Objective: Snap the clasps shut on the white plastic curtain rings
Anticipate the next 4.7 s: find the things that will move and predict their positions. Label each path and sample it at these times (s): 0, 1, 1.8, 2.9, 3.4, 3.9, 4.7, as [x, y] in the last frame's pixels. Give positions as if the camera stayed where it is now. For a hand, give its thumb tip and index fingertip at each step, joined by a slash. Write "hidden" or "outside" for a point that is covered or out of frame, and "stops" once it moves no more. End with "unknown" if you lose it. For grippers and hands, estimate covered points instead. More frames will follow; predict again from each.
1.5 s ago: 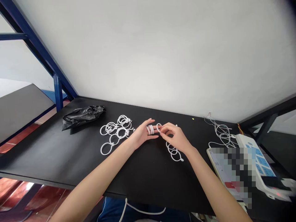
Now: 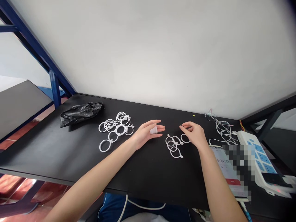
stack of white curtain rings: [154, 129] [167, 143] [160, 137] [155, 153] [163, 148] [160, 144] [163, 161]
left hand: [157, 123]/[161, 121] [177, 153]/[181, 162] [163, 135]/[162, 153] [153, 143]/[140, 160] [164, 142]/[171, 136] [164, 137]/[166, 133] [170, 153]/[165, 169]
right hand: [179, 126]/[182, 126] [164, 144]/[155, 138] [161, 138]/[157, 136] [158, 164]/[151, 157] [173, 154]/[163, 162] [168, 146]/[160, 152] [171, 166]/[166, 164]

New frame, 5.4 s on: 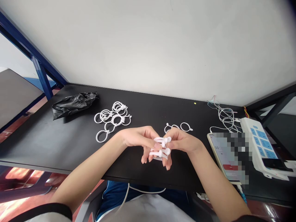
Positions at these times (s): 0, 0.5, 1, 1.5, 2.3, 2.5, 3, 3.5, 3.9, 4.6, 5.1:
stack of white curtain rings: [160, 149] [161, 146] [162, 136] [125, 110] [127, 116] [127, 116] [127, 116] [127, 116] [127, 116] [127, 116] hidden
white curtain ring: [185, 127] [185, 127] [185, 127] [185, 127] [181, 116] [178, 125] hidden hidden hidden hidden hidden
small bunch of white curtain rings: [172, 128] [172, 128] [172, 128] [172, 128] [172, 128] [173, 133] [163, 127] [172, 121] [167, 123] [176, 143] [167, 129]
left hand: [163, 149]/[162, 158] [163, 147]/[161, 155] [159, 139]/[158, 148] [125, 113]/[117, 120] [169, 137]/[165, 132] [168, 133]/[166, 131] [154, 123]/[154, 125] [158, 120]/[154, 124] [159, 123]/[158, 122] [159, 119]/[158, 117] [163, 116]/[162, 120]
right hand: [167, 144]/[163, 158] [170, 173]/[157, 152] [164, 160]/[169, 147] [191, 118]/[191, 115] [181, 116]/[183, 115] [175, 122]/[176, 121] [166, 124]/[169, 128] [172, 117]/[172, 117] [168, 120]/[168, 120] [176, 139]/[174, 138] [169, 126]/[164, 129]

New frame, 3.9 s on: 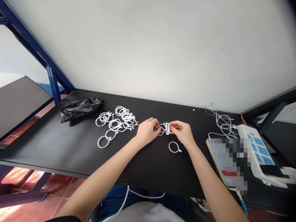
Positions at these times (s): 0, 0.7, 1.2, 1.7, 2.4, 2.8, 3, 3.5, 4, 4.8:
small bunch of white curtain rings: [167, 128] [175, 147] [167, 133] [164, 132] [158, 131] [157, 126] [156, 125] [158, 129] [161, 125] [158, 123]
left hand: [160, 128]/[159, 127] [159, 124]/[159, 122] [163, 121]/[162, 125] [164, 124]/[165, 124] [163, 123]/[167, 124] [158, 114]/[166, 120] [155, 111]/[166, 118] [156, 113]/[168, 124] [155, 118]/[148, 136] [156, 120]/[157, 116]
right hand: [168, 125]/[168, 125] [175, 143]/[174, 142] [169, 131]/[164, 133] [166, 129]/[161, 125] [168, 124]/[168, 124] [163, 127]/[160, 124] [161, 128]/[162, 122] [161, 135]/[159, 122] [161, 133]/[156, 131] [161, 129]/[159, 123]

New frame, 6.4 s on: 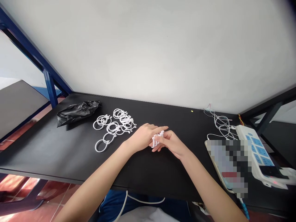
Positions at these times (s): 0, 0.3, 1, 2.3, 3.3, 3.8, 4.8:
small bunch of white curtain rings: [157, 139] [154, 138] [154, 135] [159, 127] [160, 130] [165, 133] [166, 129]
pile of white curtain rings: [115, 126] [115, 126] [115, 126] [115, 126] [141, 127] [152, 120] [152, 120]
white curtain ring: hidden hidden hidden hidden hidden [124, 142] [134, 125]
left hand: [156, 138]/[166, 128] [155, 136]/[163, 128] [156, 134]/[149, 139] [148, 129]/[146, 126] [144, 130]/[144, 118] [132, 140]/[130, 123] [135, 117]/[136, 119]
right hand: [153, 137]/[151, 143] [151, 141]/[150, 144] [150, 140]/[149, 147] [155, 134]/[155, 131] [155, 133]/[158, 127] [167, 125]/[167, 122] [167, 121]/[165, 120]

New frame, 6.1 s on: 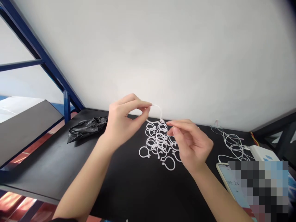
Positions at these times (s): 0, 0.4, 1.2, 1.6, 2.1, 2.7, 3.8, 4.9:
white curtain ring: [154, 114] [168, 114] [176, 119] [179, 119] [178, 119] [200, 113] [178, 121] [177, 122]
left hand: [146, 108]/[151, 109] [155, 107]/[162, 107] [162, 115]/[170, 112] [167, 116]/[174, 111] [168, 115]/[173, 110] [158, 120]/[169, 116] [183, 139]/[186, 104] [183, 139]/[182, 109]
right hand: [175, 131]/[171, 127] [179, 127]/[185, 114] [186, 131]/[189, 128] [189, 131]/[195, 126] [190, 130]/[196, 123] [201, 124]/[210, 122] [188, 128]/[196, 121] [189, 130]/[194, 125]

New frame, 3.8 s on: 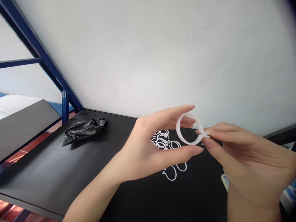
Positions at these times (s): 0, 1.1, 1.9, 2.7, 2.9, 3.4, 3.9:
white curtain ring: [190, 129] [188, 130] [193, 136] [182, 143] [182, 145] [188, 158] [183, 158]
left hand: [198, 154]/[203, 110] [198, 154]/[196, 116] [203, 151]/[210, 123] [195, 154]/[189, 135] [195, 153]/[191, 137] [198, 162]/[198, 153] [190, 161]/[193, 151]
right hand: [201, 138]/[216, 132] [202, 141]/[211, 137] [207, 142]/[211, 142] [205, 148]/[206, 144] [203, 148]/[204, 147] [248, 168]/[207, 161] unknown

